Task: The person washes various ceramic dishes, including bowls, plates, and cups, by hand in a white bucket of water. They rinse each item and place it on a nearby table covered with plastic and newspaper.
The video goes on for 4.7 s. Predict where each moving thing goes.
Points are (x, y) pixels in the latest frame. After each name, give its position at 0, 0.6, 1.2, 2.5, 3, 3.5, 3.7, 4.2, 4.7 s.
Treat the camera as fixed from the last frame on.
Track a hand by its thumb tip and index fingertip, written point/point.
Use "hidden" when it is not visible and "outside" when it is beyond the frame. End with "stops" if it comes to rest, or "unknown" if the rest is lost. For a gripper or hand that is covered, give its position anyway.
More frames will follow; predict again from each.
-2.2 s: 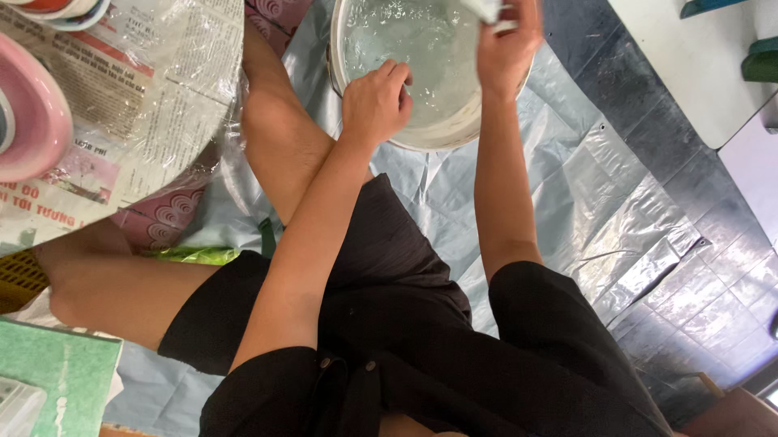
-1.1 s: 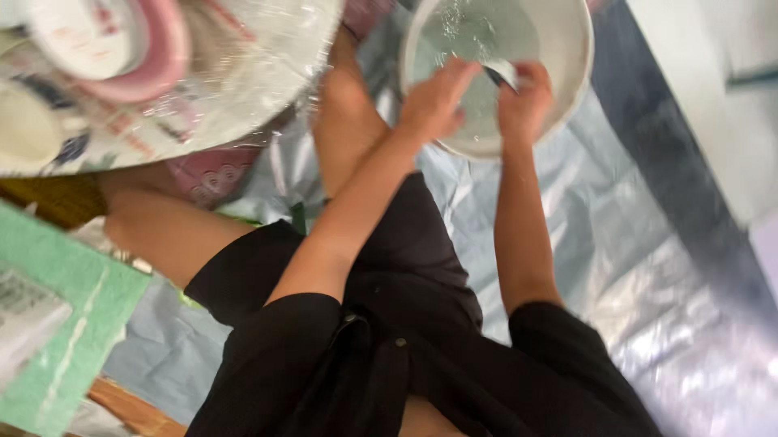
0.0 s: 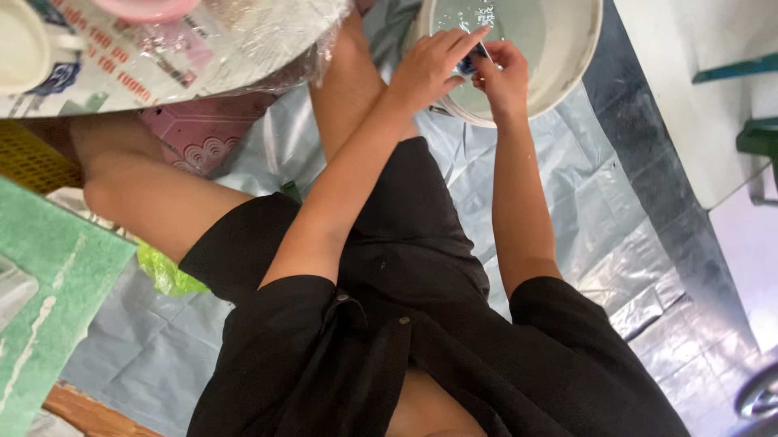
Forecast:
small blue-and-white square dish: (474, 58) (466, 63) (362, 52) hidden hidden hidden outside stops
left hand: (462, 78)/(485, 29) (468, 88)/(467, 36) (366, 95)/(353, 28) unknown
right hand: (478, 55)/(481, 48) (506, 64)/(512, 58) (548, 11)/outside (204, 189)/(184, 165) (200, 187)/(180, 162) (199, 174)/(182, 150) (198, 170)/(182, 148) (200, 158)/(187, 145) (198, 156)/(184, 142)

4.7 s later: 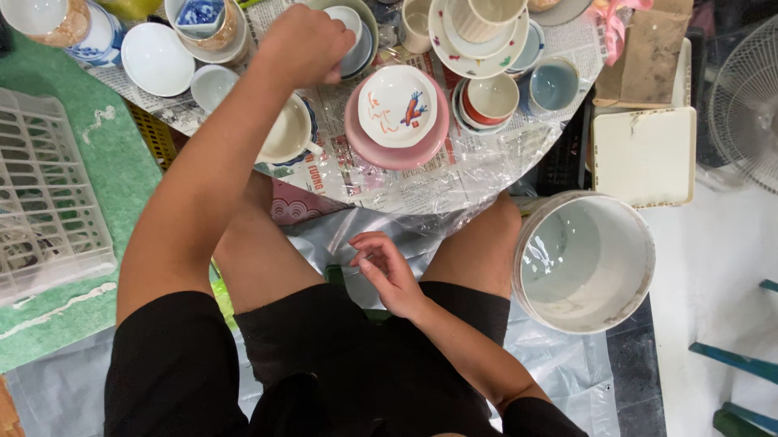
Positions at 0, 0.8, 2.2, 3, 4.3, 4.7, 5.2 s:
white saucer with blue patterned underside: (343, 30) (475, 253) (548, 224) (590, 259) (602, 265) (569, 230) (561, 251)
left hand: (330, 66)/(327, 49) (418, 254)/(412, 247) (545, 260)/(557, 254) (564, 244)/(558, 218) (558, 254)/(573, 228) (551, 252)/(572, 235) (547, 249)/(572, 239)
right hand: (362, 262)/(357, 247) (484, 274)/(456, 223) (538, 218)/(539, 217) (567, 238)/(566, 231) (562, 249)/(570, 242) (558, 224)/(563, 221) (531, 233)/(528, 230)

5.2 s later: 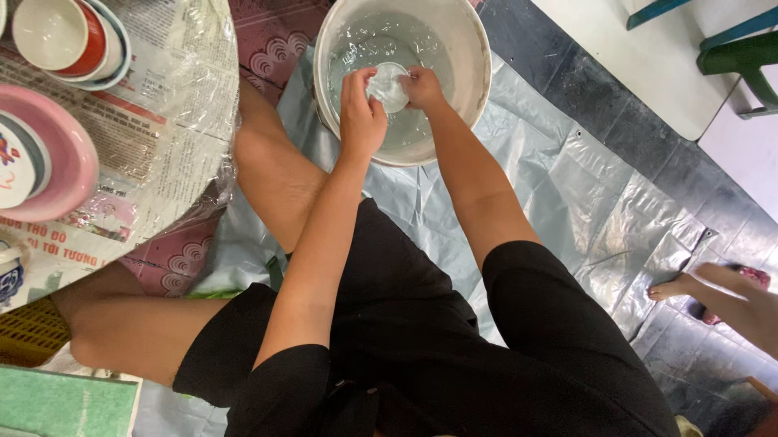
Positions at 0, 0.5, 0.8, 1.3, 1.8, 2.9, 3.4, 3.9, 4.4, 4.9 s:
white saucer with blue patterned underside: (388, 87) (387, 72) (391, 72) (392, 77) (393, 79) (387, 76) (389, 73) (390, 83) (388, 89) (389, 75)
left hand: (368, 101)/(374, 70) (377, 77)/(356, 51) (384, 78)/(368, 62) (389, 85)/(369, 59) (396, 99)/(374, 64) (375, 89)/(374, 57) (379, 82)/(361, 53) (381, 87)/(373, 55) (376, 100)/(379, 72) (371, 104)/(373, 57)
right hand: (399, 78)/(398, 76) (403, 66)/(399, 62) (412, 61)/(404, 59) (408, 66)/(401, 58) (405, 66)/(400, 56) (403, 63)/(405, 62) (405, 64)/(399, 59) (400, 64)/(403, 55) (396, 91)/(401, 83) (396, 75)/(406, 66)

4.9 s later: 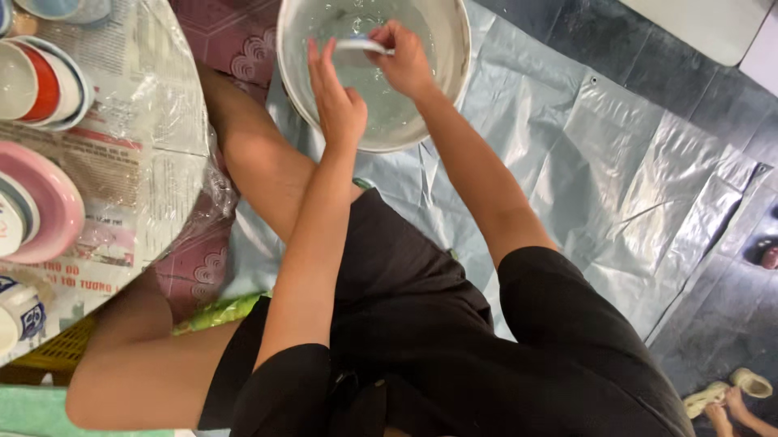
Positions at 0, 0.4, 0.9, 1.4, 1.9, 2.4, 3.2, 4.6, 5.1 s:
white saucer with blue patterned underside: (362, 46) (364, 41) (354, 60) (354, 52) (348, 47) (358, 52) (348, 55) (378, 43) (361, 46)
left hand: (342, 82)/(330, 31) (343, 79)/(316, 36) (350, 74)/(320, 42) (345, 59)/(328, 44) (344, 66)/(319, 39) (338, 81)/(325, 44) (344, 71)/(326, 54) (362, 75)/(355, 57) (355, 59)/(329, 52)
right hand: (370, 44)/(379, 32) (382, 32)/(387, 24) (365, 47)/(362, 47) (361, 29)/(354, 35) (360, 26)/(366, 24) (376, 40)/(377, 28) (353, 40)/(341, 25) (393, 22)/(398, 16) (379, 24)/(374, 25)

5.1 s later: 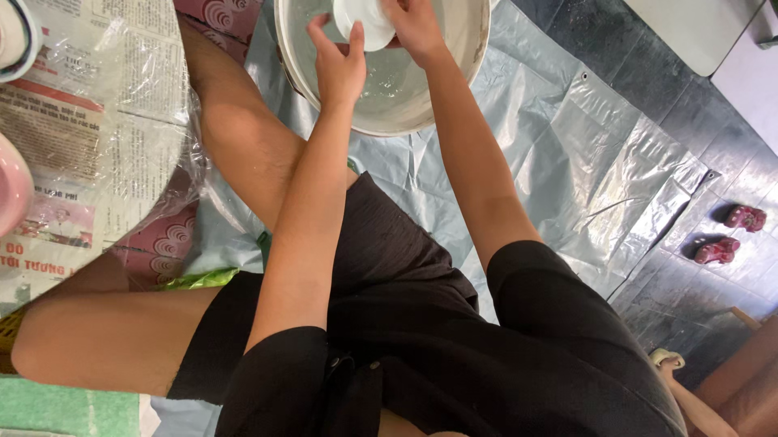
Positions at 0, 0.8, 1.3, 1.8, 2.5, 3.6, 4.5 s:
white saucer with blue patterned underside: (365, 18) (366, 21) (361, 22) (361, 26) (361, 32) stops
left hand: (358, 32)/(329, 19) (362, 19)/outside (357, 35)/(331, 3) (366, 47)/(352, 16) (362, 38)/(331, 18) (356, 39)/(336, 10) (343, 44)/(322, 9)
right hand: outside (379, 15)/(375, 13) unknown

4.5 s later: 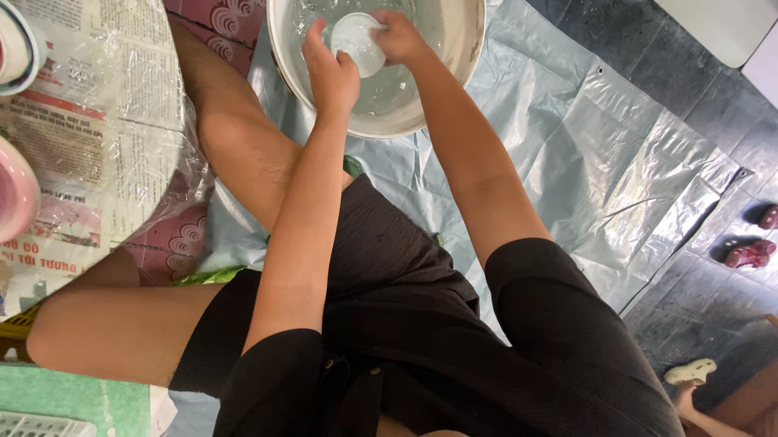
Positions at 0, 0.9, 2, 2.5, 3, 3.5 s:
white saucer with blue patterned underside: (359, 44) (352, 40) (436, 7) (402, 31) (406, 47) (372, 44)
left hand: (341, 54)/(319, 21) (342, 42)/(326, 19) (365, 64)/(316, 17) (366, 60)/(327, 17) (365, 38)/(350, 18) (329, 75)/(333, 93)
right hand: (373, 33)/(369, 23) (363, 17)/(354, 13) outside (411, 19)/(418, 6) (419, 42)/(433, 36) (384, 51)/(402, 22)

